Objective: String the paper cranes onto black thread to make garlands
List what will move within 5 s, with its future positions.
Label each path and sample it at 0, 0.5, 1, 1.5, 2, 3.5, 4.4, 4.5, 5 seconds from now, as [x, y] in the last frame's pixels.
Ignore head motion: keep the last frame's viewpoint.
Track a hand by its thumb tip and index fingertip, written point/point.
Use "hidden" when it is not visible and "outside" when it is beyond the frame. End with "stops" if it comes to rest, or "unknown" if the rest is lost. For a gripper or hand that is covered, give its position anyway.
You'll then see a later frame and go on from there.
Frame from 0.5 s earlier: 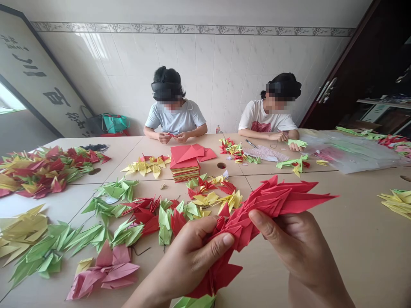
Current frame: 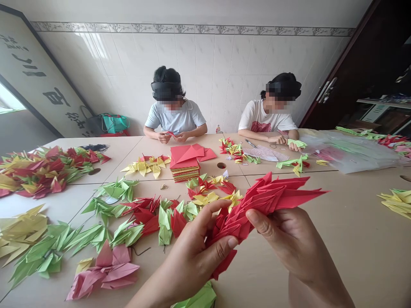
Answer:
string of red paper cranes: [252, 210] [250, 217] [253, 217] [260, 212] [269, 213] [264, 204] [287, 205] stops
right hand: [244, 210]/[245, 221] [252, 202]/[265, 227] [252, 208]/[259, 229] [259, 200]/[263, 221] [279, 203]/[285, 227] [247, 204]/[251, 214] [260, 207]/[263, 212] stops

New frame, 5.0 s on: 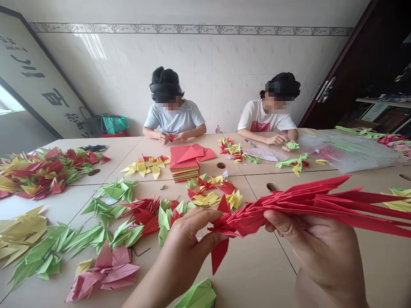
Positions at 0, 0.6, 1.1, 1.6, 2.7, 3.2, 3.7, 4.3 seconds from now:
string of red paper cranes: [292, 205] [293, 209] [280, 208] [275, 207] [288, 196] [292, 197] [282, 200] [259, 207]
left hand: [226, 230]/[227, 224] [224, 232]/[230, 231] [233, 231]/[226, 229] [230, 229]/[221, 220] [223, 233]/[217, 218] [223, 220]/[215, 205] [224, 225]/[216, 204] [224, 226]/[212, 212]
right hand: [263, 206]/[264, 215] [261, 214]/[262, 216] [247, 214]/[247, 215] [241, 213]/[245, 220] [265, 197]/[271, 206] [259, 197]/[263, 205] [250, 203]/[253, 208] [240, 213]/[242, 216]

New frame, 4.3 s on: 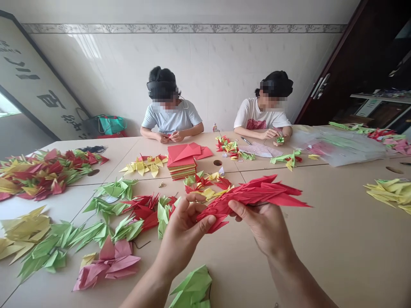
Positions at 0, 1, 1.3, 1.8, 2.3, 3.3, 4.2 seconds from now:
string of red paper cranes: [245, 196] [220, 244] [220, 246] [223, 245] [224, 246] [219, 248] [212, 252]
left hand: [215, 213]/[205, 202] [202, 249]/[199, 237] [205, 257]/[204, 235] [204, 249]/[203, 233] [204, 249]/[203, 233] [203, 249]/[203, 234] [200, 257]/[202, 239]
right hand: [229, 201]/[231, 204] [249, 250]/[244, 230] [246, 254]/[233, 233] [249, 246]/[239, 230] [252, 247]/[241, 230] [240, 257]/[233, 247] [207, 274]/[203, 253]

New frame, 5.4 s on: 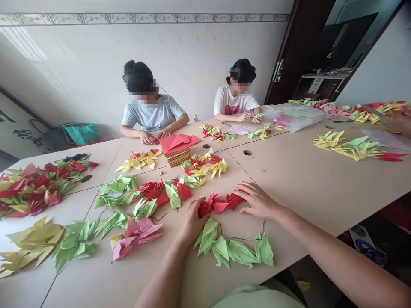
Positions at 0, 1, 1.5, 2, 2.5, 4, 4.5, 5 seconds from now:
left hand: [206, 214]/[206, 197] [213, 206]/[209, 194] [215, 202]/[214, 192] [217, 202]/[215, 191] [219, 202]/[217, 194] [221, 209]/[223, 195] [214, 213]/[214, 196] [221, 212]/[221, 193]
right hand: [241, 209]/[232, 193] [230, 220]/[223, 202] [225, 205]/[223, 206] [230, 199]/[227, 200] [230, 200]/[227, 198] [228, 207]/[222, 200] [226, 207]/[222, 204] [225, 214]/[217, 198]

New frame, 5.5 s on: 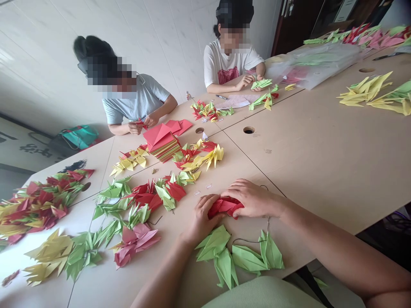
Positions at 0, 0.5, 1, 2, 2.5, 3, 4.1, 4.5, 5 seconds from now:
right hand: [233, 216]/[221, 200] [230, 196]/[228, 195] [222, 197]/[218, 196] [239, 197]/[226, 194] [236, 200]/[227, 191] [232, 206]/[222, 194] [236, 201]/[231, 191] [241, 204]/[235, 195] [233, 210]/[226, 199]

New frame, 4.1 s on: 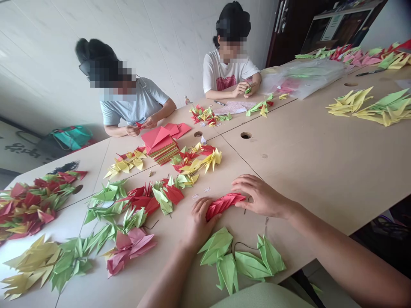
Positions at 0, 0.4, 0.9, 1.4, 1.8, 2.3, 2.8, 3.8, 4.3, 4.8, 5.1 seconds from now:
string of red paper cranes: [225, 203] [224, 204] [219, 206] [213, 211] [211, 214] [209, 217] [207, 216] [215, 215] [211, 216] [211, 207] [212, 207]
left hand: [219, 213]/[216, 202] [218, 214]/[216, 202] [217, 215]/[216, 203] [213, 220]/[209, 197] [213, 227]/[207, 195] [205, 230]/[201, 192] [201, 232]/[201, 193] [201, 218]/[206, 203] [200, 220]/[207, 203] [197, 215]/[202, 197] [196, 216]/[205, 198]
right hand: [235, 204]/[230, 194] [239, 207]/[234, 198] [232, 213]/[225, 202] [224, 217]/[219, 206] [218, 222]/[213, 211] [213, 226]/[209, 214] [209, 233]/[205, 221] [225, 232]/[216, 208] [214, 230]/[211, 213] [219, 211]/[216, 208] [219, 208]/[216, 206]

